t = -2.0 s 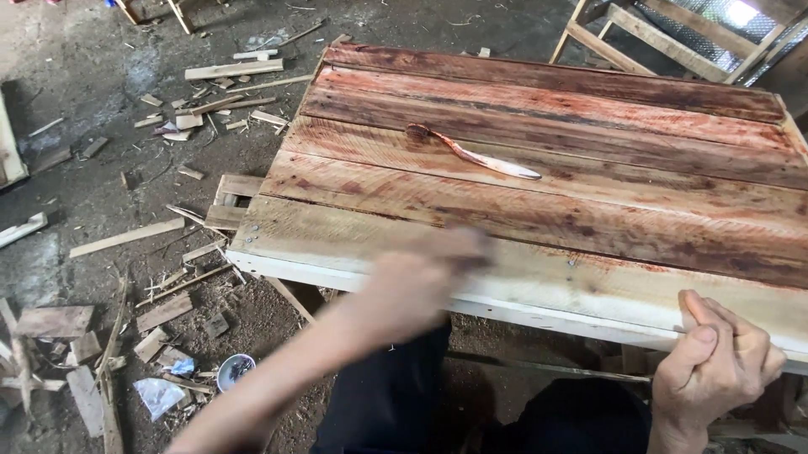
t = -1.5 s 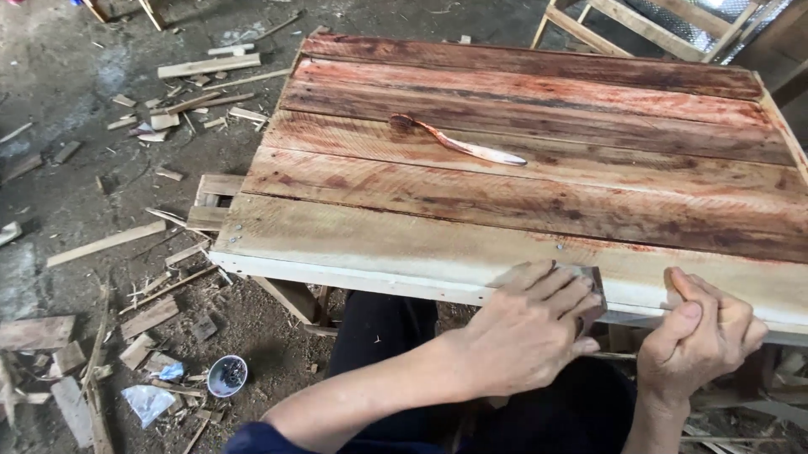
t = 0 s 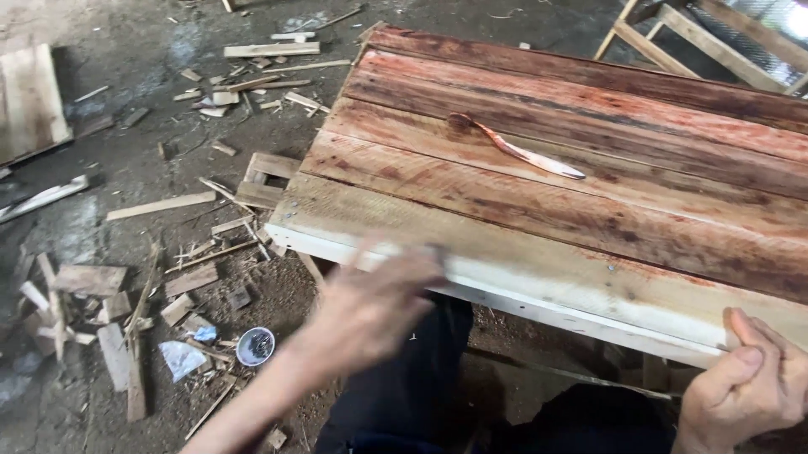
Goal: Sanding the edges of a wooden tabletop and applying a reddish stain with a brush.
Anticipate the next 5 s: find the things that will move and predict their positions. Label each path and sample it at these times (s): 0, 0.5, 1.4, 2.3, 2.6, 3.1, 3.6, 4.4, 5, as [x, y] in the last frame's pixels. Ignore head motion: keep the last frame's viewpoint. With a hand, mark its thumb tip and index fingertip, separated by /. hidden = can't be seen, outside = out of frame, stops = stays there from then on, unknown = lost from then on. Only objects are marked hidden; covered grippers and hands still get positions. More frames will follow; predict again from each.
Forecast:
folded maroon sandpaper: [427, 262] [433, 261] [370, 196] [306, 185] [298, 201] [272, 203] [247, 232] [430, 252] [469, 267]
left hand: [424, 299]/[438, 273] [435, 312]/[443, 277] [364, 219]/[397, 218] [306, 206]/[326, 193] [293, 227]/[318, 207] [245, 228]/[280, 203] [235, 255]/[260, 249] [453, 304]/[442, 275] [481, 324]/[468, 263]

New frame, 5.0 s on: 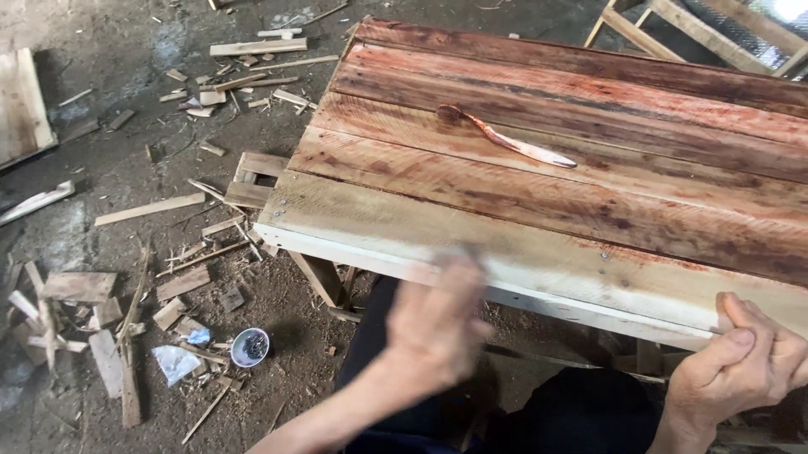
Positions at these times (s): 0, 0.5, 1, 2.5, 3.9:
folded maroon sandpaper: [462, 262] [312, 212] [490, 239] [614, 395] [673, 323]
left hand: [475, 319]/[461, 257] [323, 239]/[332, 213] [489, 279]/[504, 250] [577, 364]/[614, 380] [496, 289]/[516, 281]
right hand: [758, 333]/[727, 297] [760, 336]/[731, 299] [757, 339]/[732, 301] [612, 419]/[649, 395] [672, 343]/[643, 314]

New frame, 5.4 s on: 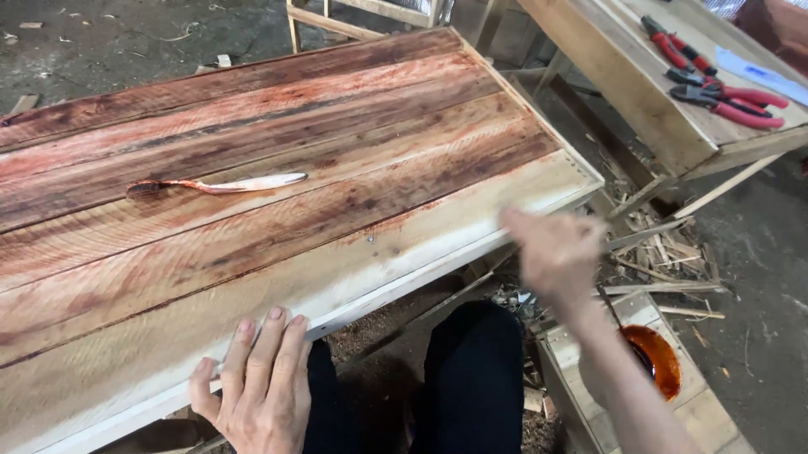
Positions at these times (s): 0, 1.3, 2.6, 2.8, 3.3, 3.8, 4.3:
folded maroon sandpaper: [520, 222] [592, 177] [554, 138] [496, 97] [179, 289] [7, 155] [170, 140]
stained white toothbrush: [217, 188] [217, 188] [217, 188] [217, 188] [217, 188] [252, 180] [590, 199]
left hand: [304, 329]/[300, 317] [348, 342]/[327, 299] [346, 324]/[343, 298] [354, 338]/[336, 302] [138, 287]/[139, 273] [24, 172]/[25, 157] [116, 136]/[140, 129]
right hand: [525, 219]/[509, 209] [607, 172]/[596, 173] [584, 152]/[549, 135] [512, 120]/[485, 94] [222, 250]/[200, 231] [274, 182]/[279, 177] [595, 239]/[589, 239]

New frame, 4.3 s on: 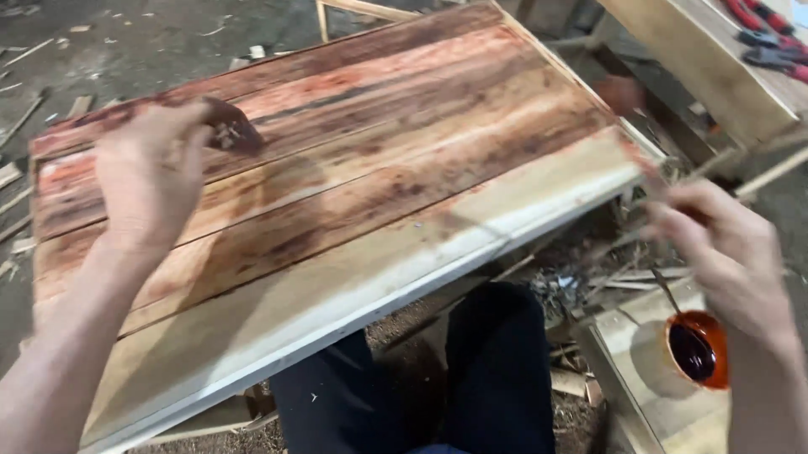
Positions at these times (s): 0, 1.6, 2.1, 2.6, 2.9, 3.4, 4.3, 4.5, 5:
folded maroon sandpaper: [230, 127] hidden hidden hidden [250, 155] stops
stained white toothbrush: [650, 170] [735, 395] [728, 397] [736, 398] [727, 408] stops
left hand: [183, 126]/[203, 119] [324, 299]/[327, 265] [324, 307]/[331, 272] [349, 300]/[352, 276] [385, 292]/[389, 264] [388, 291]/[392, 267] stops
right hand: [654, 213]/[647, 213] [757, 431]/[766, 423] [754, 429]/[758, 418] [774, 443]/[765, 427] [750, 432]/[750, 424] [757, 443]/[761, 431] [737, 433]/[749, 433] stops

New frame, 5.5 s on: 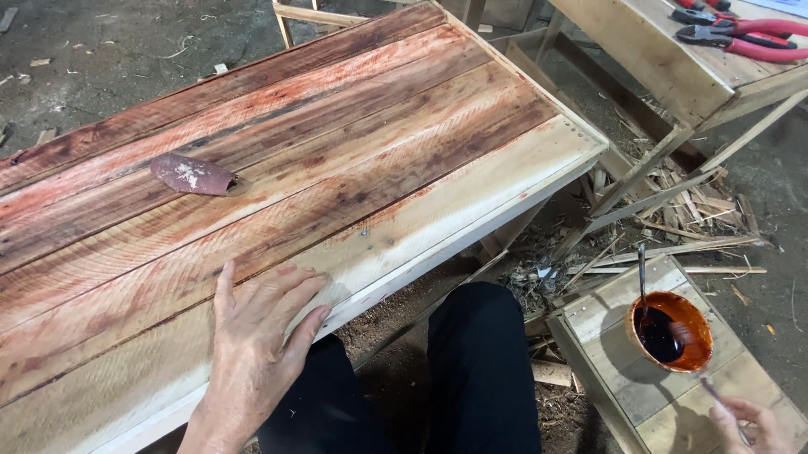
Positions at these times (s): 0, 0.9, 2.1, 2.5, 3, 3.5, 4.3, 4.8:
stained white toothbrush: [707, 381] [706, 379] [709, 371] [709, 379] [704, 377] [704, 375] [712, 387] [728, 388]
left hand: [326, 308]/[327, 286] [325, 307]/[325, 285] [325, 308]/[325, 286] [319, 305]/[318, 289] [306, 304]/[305, 279] [305, 304]/[303, 278] [302, 308]/[301, 279] [319, 302]/[319, 282]
right hand: [713, 407]/[725, 405] [712, 405]/[723, 403] [736, 405]/[724, 403] [722, 406]/[729, 410] [722, 402]/[713, 404] [717, 400]/[686, 400] [718, 409]/[691, 403] [725, 413]/[701, 409]

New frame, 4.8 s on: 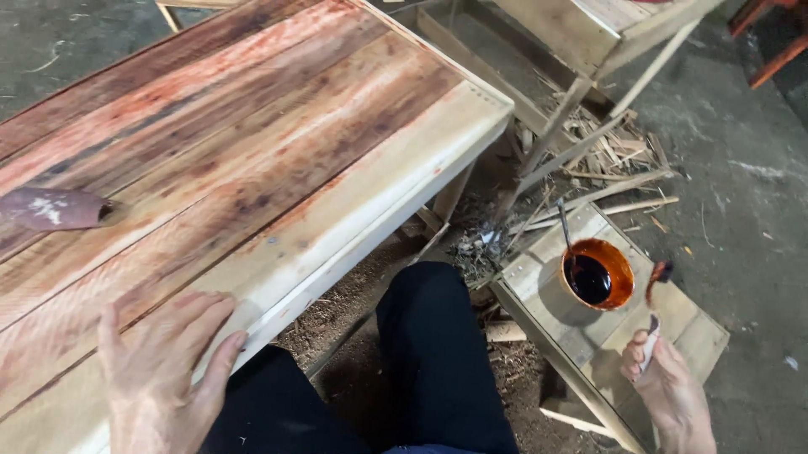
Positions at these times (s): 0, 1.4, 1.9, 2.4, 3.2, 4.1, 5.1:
stained white toothbrush: [653, 315] [633, 323] [604, 214] [474, 160] [418, 193] [516, 124] [300, 247]
left hand: [237, 327]/[232, 307] [249, 333]/[243, 309] [301, 421]/[302, 389] [183, 402]/[141, 390] [181, 399]/[145, 385] [198, 399]/[156, 385] outside
right hand: [653, 338]/[634, 339] [641, 341]/[621, 341] [617, 240]/[599, 228] [495, 171]/[484, 167] [441, 205]/[437, 189] [537, 128]/[536, 125] [337, 245]/[325, 242]

